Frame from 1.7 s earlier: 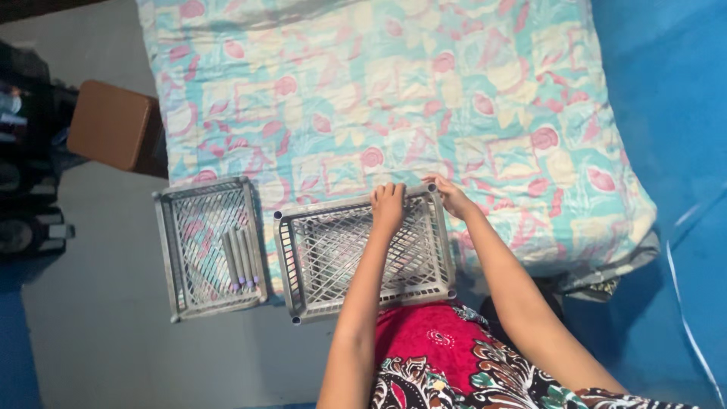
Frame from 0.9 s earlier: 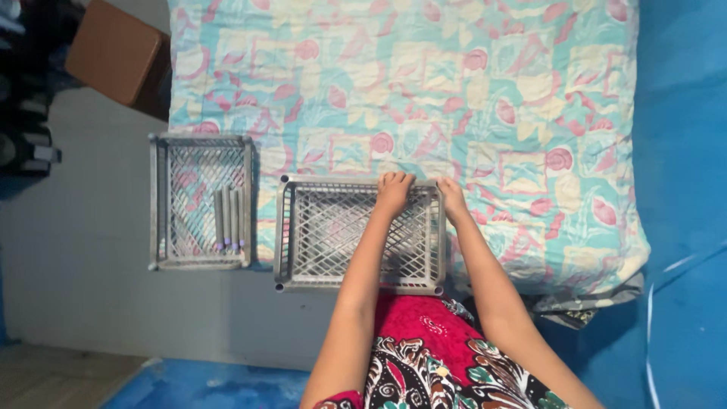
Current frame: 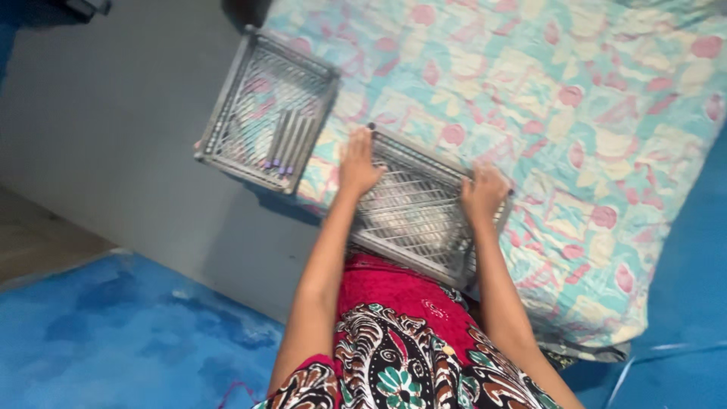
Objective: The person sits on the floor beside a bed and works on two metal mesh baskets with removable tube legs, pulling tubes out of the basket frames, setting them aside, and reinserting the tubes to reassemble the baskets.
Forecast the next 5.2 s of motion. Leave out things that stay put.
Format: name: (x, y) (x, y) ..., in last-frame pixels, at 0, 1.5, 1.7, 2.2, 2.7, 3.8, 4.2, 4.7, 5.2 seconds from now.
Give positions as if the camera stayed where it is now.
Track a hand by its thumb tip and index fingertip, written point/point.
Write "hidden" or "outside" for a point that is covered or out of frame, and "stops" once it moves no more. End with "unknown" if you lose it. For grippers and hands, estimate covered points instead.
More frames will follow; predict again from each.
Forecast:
gray tube with purple tip: (276, 139) (329, 137) (378, 147) (394, 125) (376, 118) stops
gray tube with purple tip: (285, 139) (285, 139) (285, 139) (285, 139) (285, 139) (293, 138) (292, 134) (366, 196) (362, 232)
left hand: (390, 165)/(367, 119) (322, 154)/(319, 142) (357, 164)/(358, 141) (374, 182)/(366, 168) (370, 178)/(362, 162) (295, 153)/(281, 145) (296, 151)/(289, 145) (342, 205)/(345, 188) (340, 217)/(350, 199)
right hand: (460, 171)/(474, 150) (359, 169)/(377, 151) (389, 135)/(402, 133) (408, 113)/(423, 109) (376, 117)/(381, 104) (358, 199)/(377, 183) (355, 194)/(372, 180) (374, 191)/(383, 180) (373, 220)/(398, 213)

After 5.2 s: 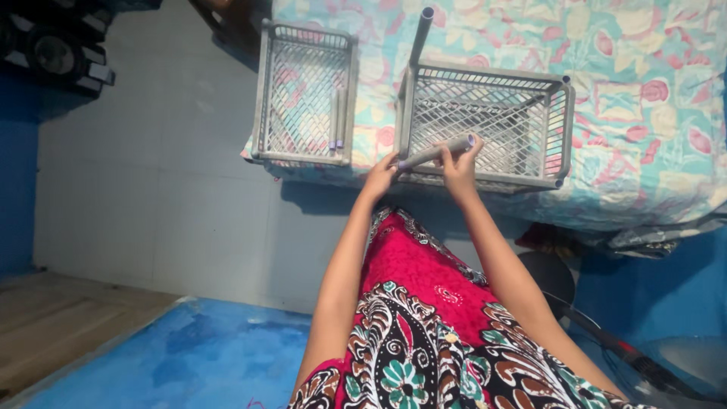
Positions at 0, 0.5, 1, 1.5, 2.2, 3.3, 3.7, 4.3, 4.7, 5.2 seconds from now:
gray tube with purple tip: (436, 152) (408, 160) stops
gray tube with purple tip: (334, 119) (334, 119) (334, 119) (334, 119) (335, 123) (622, 79) (619, 67) (600, 58) stops
left hand: (402, 157)/(405, 139) (385, 140)/(408, 138) (382, 142)/(407, 140) (365, 135)/(365, 127) (347, 136)/(338, 139) (538, 108)/(546, 52) (540, 130)/(523, 82) (532, 135)/(502, 96) (519, 150)/(491, 113) (515, 140)/(490, 99)
right hand: (441, 142)/(463, 126) (417, 158)/(408, 140) (402, 160)/(415, 146) (433, 157)/(421, 138) (415, 149)/(416, 135) (665, 52)/(649, 57) (639, 36)/(630, 44) (585, 55)/(583, 42) (591, 50)/(599, 38) (589, 48)/(601, 35)

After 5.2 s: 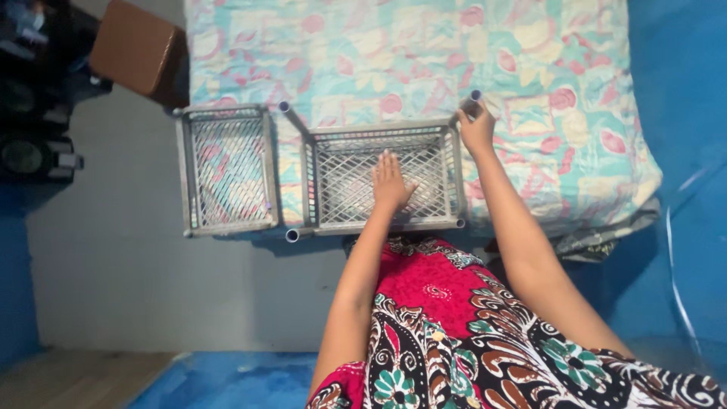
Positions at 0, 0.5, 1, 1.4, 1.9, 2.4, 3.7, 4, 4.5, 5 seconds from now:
gray tube with purple tip: (265, 185) (265, 185) (265, 185) (264, 178) (258, 155) (400, 158) (478, 227) (479, 229) (479, 222) (470, 222)
left hand: (422, 181)/(392, 146) (318, 155)/(271, 125) (274, 202)/(263, 190) (280, 189)/(264, 187) (277, 167)/(280, 170) (368, 192)/(366, 172) (420, 220)/(421, 215) (422, 217)/(423, 213) (421, 220)/(420, 205) (225, 200)/(201, 203)
right hand: (452, 99)/(461, 85) (319, 161)/(313, 136) (312, 189)/(308, 175) (325, 193)/(323, 180) (325, 186)/(322, 175) (408, 158)/(418, 139) (463, 230)/(459, 222) (460, 221)/(462, 217) (465, 214)/(472, 215) (349, 203)/(348, 193)

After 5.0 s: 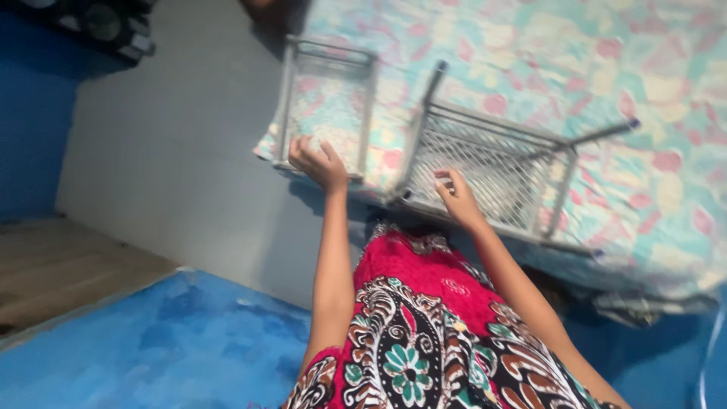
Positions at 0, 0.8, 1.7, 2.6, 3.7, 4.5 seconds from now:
gray mesh basket with corner knobs: (326, 110) (326, 100) (537, 130) (539, 144) (519, 159) (503, 153)
left hand: (328, 137)/(307, 131) (306, 138)/(295, 143) (425, 96)/(423, 92) (410, 177)/(419, 176) (412, 192)/(409, 179) (399, 174)/(386, 144)
right hand: (436, 185)/(436, 174) (408, 169)/(412, 156) (484, 192)/(484, 188) (497, 198)/(497, 193) (476, 219)/(476, 213) (533, 241)/(592, 240)

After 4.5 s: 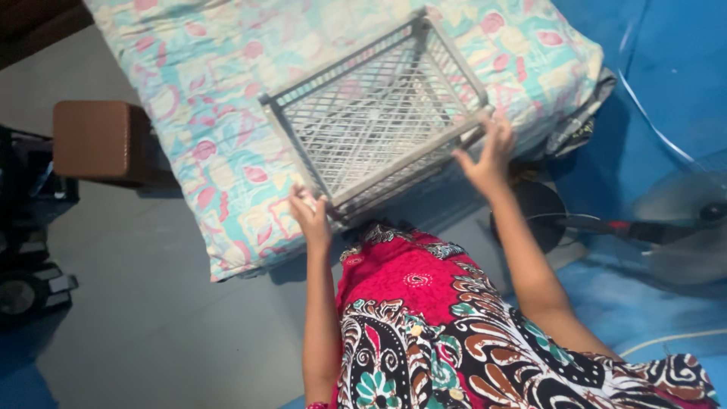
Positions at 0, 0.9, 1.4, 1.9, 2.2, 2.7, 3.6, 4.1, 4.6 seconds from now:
gray mesh basket with corner knobs: (375, 116) (360, 112) (363, 114) (365, 117) (368, 120) (368, 121) (372, 128) (365, 121) (363, 110)
left hand: (324, 195)/(296, 184) (459, 121)/(462, 101) (470, 130)/(461, 121) (472, 132)/(463, 130) (473, 137)/(467, 125) (449, 96)/(445, 91) (419, 46)/(407, 19) (293, 120)/(285, 135) (282, 144)/(274, 148)
right hand: (452, 152)/(482, 115) (464, 123)/(473, 101) (461, 125)/(466, 109) (498, 94)/(481, 94) (489, 103)/(467, 107) (469, 58)/(457, 58) (409, 0)/(400, 17) (442, 56)/(423, 63) (440, 68)/(426, 55)

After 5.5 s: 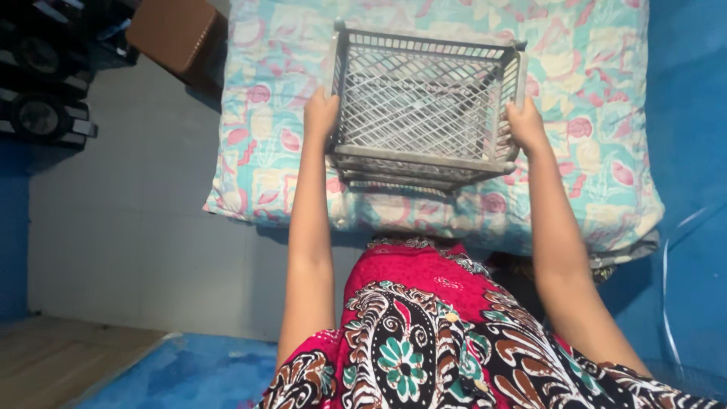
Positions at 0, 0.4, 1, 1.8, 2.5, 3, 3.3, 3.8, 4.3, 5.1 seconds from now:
gray tiered mesh basket rack: (415, 134) (412, 132) (413, 125) (419, 151) (414, 153) (412, 148) (417, 146) (417, 149) (424, 154) (422, 144)
gray mesh basket with corner knobs: (426, 98) (423, 105) (426, 76) (435, 116) (425, 122) (422, 114) (423, 105) (422, 103) (428, 102) (439, 116)
left hand: (338, 87)/(326, 80) (335, 98)/(324, 99) (330, 90)/(342, 91) (343, 134)/(354, 133) (339, 138)/(339, 143) (383, 171)/(367, 158) (476, 170)/(483, 157) (480, 172)/(483, 157) (325, 152)/(303, 141) (346, 169)/(345, 155)
right hand: (503, 96)/(506, 93) (502, 102)/(506, 111) (516, 112)/(516, 89) (519, 151)/(519, 128) (518, 162)/(510, 169) (512, 178)/(510, 168) (512, 166)/(507, 158) (515, 165)/(505, 159) (433, 147)/(440, 128) (369, 181)/(372, 165)

